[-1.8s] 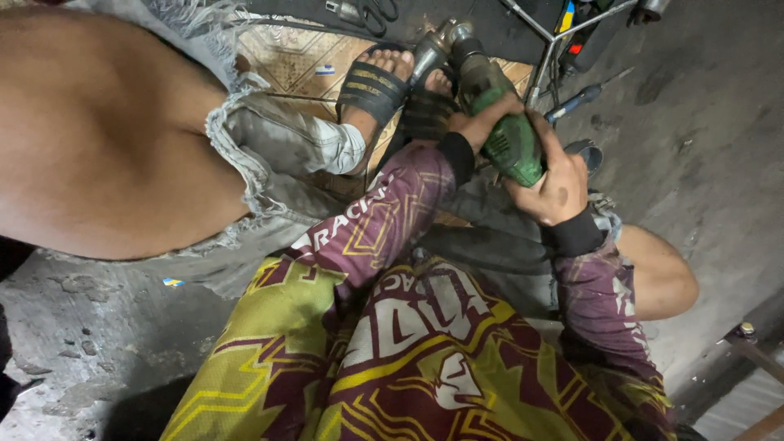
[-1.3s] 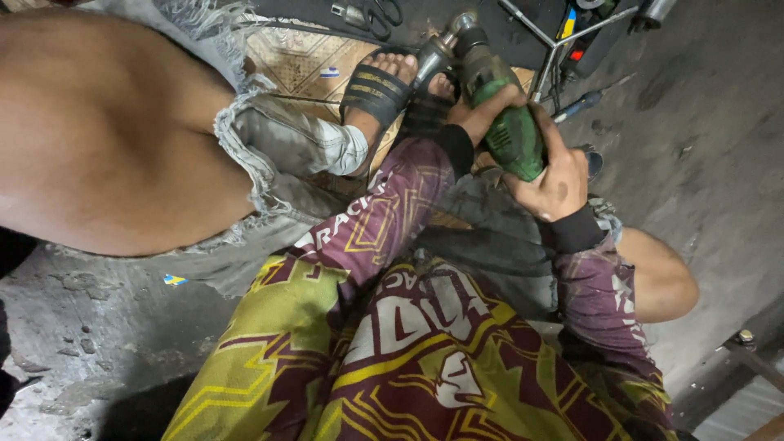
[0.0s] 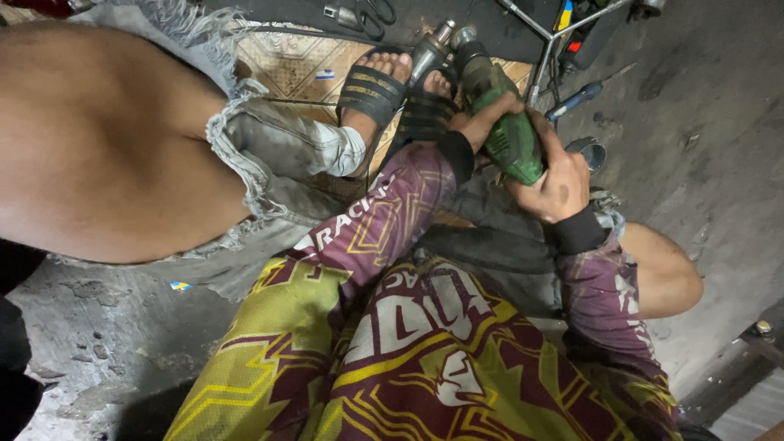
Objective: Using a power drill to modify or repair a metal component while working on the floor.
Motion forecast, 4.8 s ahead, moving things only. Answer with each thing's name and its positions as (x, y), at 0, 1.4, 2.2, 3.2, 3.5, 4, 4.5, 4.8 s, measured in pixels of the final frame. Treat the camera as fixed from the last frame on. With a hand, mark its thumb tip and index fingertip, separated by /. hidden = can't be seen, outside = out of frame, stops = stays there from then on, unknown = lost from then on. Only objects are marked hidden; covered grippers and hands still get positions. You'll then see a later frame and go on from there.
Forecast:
left hand: (521, 95)/(514, 109) (509, 89)/(507, 99) (503, 95)/(506, 95) (511, 88)/(510, 85) (514, 89)/(509, 85) (515, 92)/(513, 86) (504, 117)/(508, 108) (514, 105)/(508, 109)

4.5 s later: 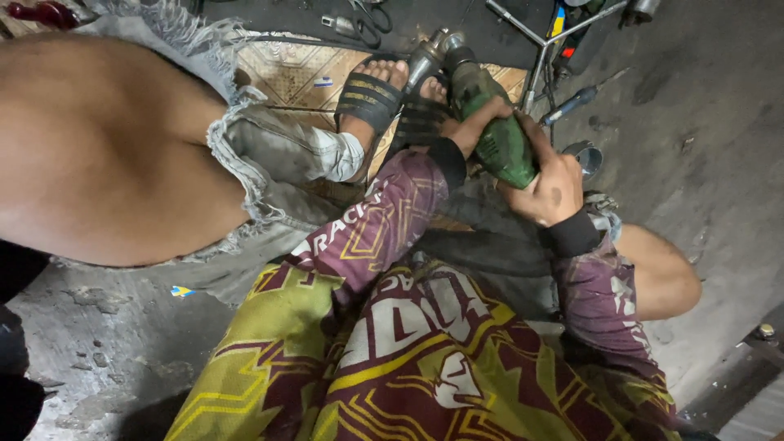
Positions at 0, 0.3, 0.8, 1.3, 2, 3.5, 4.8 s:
green power drill: (491, 118) (491, 118) (494, 117) (491, 106) (564, 107) (606, 126) (529, 123)
cylindrical metal motor armature: (425, 59) (425, 59) (425, 59) (425, 59) (425, 59) (437, 51) (425, 77)
left hand: (499, 125)/(503, 116) (508, 113)/(503, 117) (509, 106)/(503, 110) (528, 91)/(504, 96) (591, 121)/(576, 108) (431, 57)/(412, 44) (456, 95)/(503, 76)
right hand: (502, 177)/(521, 115) (503, 175)/(519, 115) (509, 175)/(522, 112) (494, 177)/(519, 102) (555, 184)/(597, 123) (591, 189)/(640, 137) (538, 186)/(573, 139)

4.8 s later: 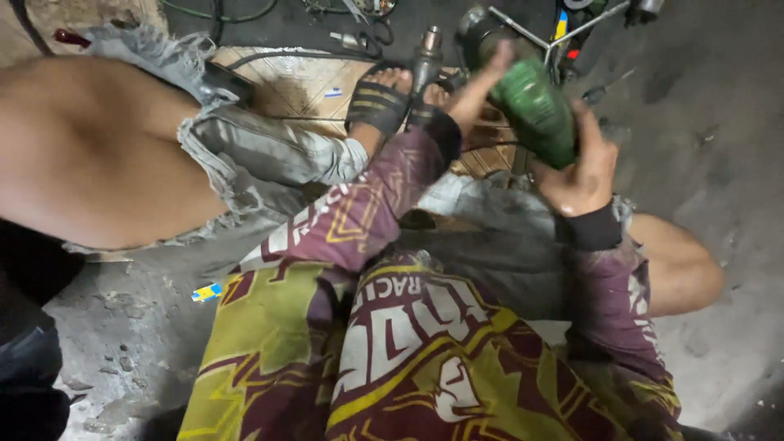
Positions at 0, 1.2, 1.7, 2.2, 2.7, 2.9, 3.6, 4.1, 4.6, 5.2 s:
green power drill: (524, 93) (473, 111) stops
left hand: (451, 75)/(499, 54) (491, 101)/(471, 105) (489, 107)/(481, 102) (490, 102)/(473, 94) (500, 90)/(472, 98) (489, 103)/(471, 100) (490, 104)/(471, 105) (482, 107)/(471, 104) (489, 97)/(470, 96) (480, 97)/(476, 103)
right hand: (535, 154)/(566, 99) (490, 173)/(505, 125) (490, 169)/(504, 124) (490, 164)/(504, 120) (496, 159)/(506, 117) (494, 169)/(502, 120) (496, 163)/(505, 119) (491, 164)/(496, 119) (496, 160)/(502, 119) (497, 167)/(503, 119)

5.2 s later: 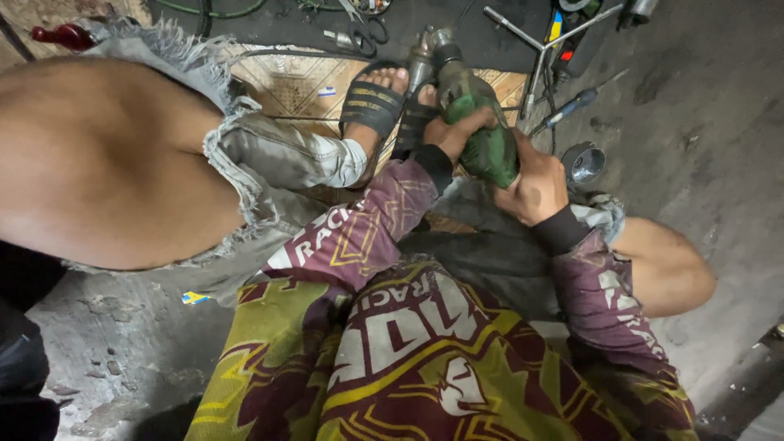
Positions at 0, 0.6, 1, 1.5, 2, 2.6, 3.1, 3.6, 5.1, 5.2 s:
left hand: (485, 106)/(478, 110) (498, 110)/(470, 111) (484, 115)/(472, 108) (486, 103)/(467, 100) (481, 112)/(463, 113) (485, 112)/(451, 99) (492, 104)/(463, 92) (490, 116)/(480, 110) (471, 120)/(484, 104) (473, 130)/(482, 109)

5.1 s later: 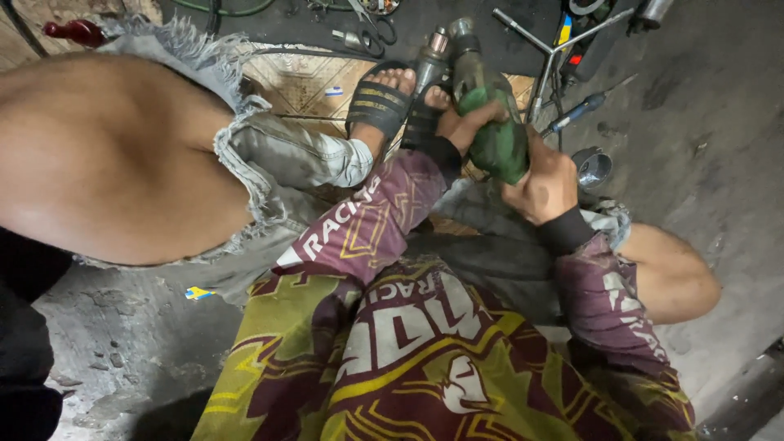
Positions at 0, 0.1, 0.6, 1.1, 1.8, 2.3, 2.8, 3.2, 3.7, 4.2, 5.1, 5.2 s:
green power drill: (488, 108) (488, 114) (483, 120) (485, 113) (486, 114) (486, 109) (529, 93) (581, 95) (652, 95) (629, 103) (589, 112) (576, 115)
cylindrical metal motor armature: (432, 61) (432, 61) (432, 61) (432, 61) (432, 61) (432, 61) (432, 61) (432, 61) (446, 29) (455, 32) (443, 43) (446, 47)
left hand: (479, 117)/(492, 101) (481, 127)/(491, 107) (483, 120)/(488, 109) (492, 107)/(493, 103) (492, 115)/(490, 108) (503, 99)/(492, 96) (541, 115)/(526, 94) (517, 60)/(496, 71) (442, 47)/(410, 28) (452, 55)/(421, 36) (444, 64)/(418, 43) (442, 66)/(417, 42)
right hand: (512, 167)/(521, 123) (511, 174)/(523, 129) (504, 175)/(511, 133) (507, 168)/(517, 128) (507, 174)/(518, 128) (496, 181)/(515, 126) (499, 190)/(566, 85) (561, 179)/(613, 104) (602, 172)/(686, 104) (586, 185)/(665, 110) (568, 192)/(627, 109) (559, 201)/(609, 116)

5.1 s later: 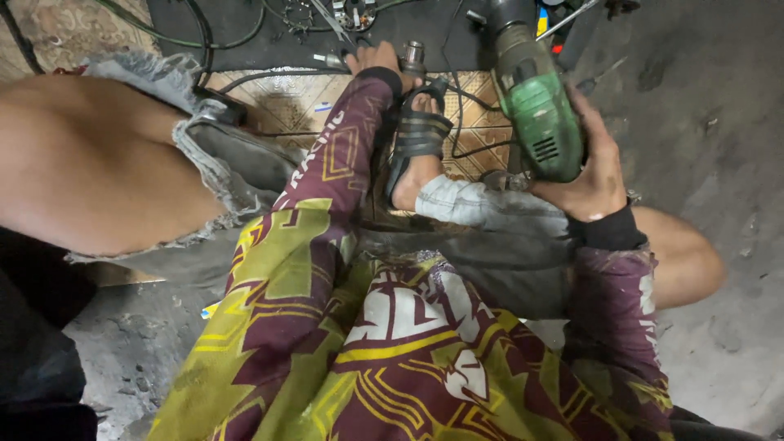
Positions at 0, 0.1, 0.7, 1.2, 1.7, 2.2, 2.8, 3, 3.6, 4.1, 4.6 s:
green power drill: (537, 100) (526, 105) (459, 130) (453, 131) (451, 131) (443, 130) (448, 129) stops
cylindrical metal motor armature: (412, 64) (414, 67) (397, 85) stops
left hand: (418, 83)/(392, 68) (416, 85)/(391, 67) (500, 129)/(464, 124) (483, 136)/(435, 125) (480, 133)/(449, 129) (477, 126)/(442, 127) (477, 129)/(443, 119) (476, 129)/(443, 121) (478, 126)/(434, 116) (476, 132)/(433, 118) (479, 126)/(439, 115)
right hand: (533, 180)/(569, 92) (526, 189)/(555, 101) (468, 208)/(494, 125) (459, 202)/(493, 140) (457, 200)/(486, 134) (453, 200)/(479, 134) (456, 197)/(483, 131) (461, 198)/(487, 132) stops

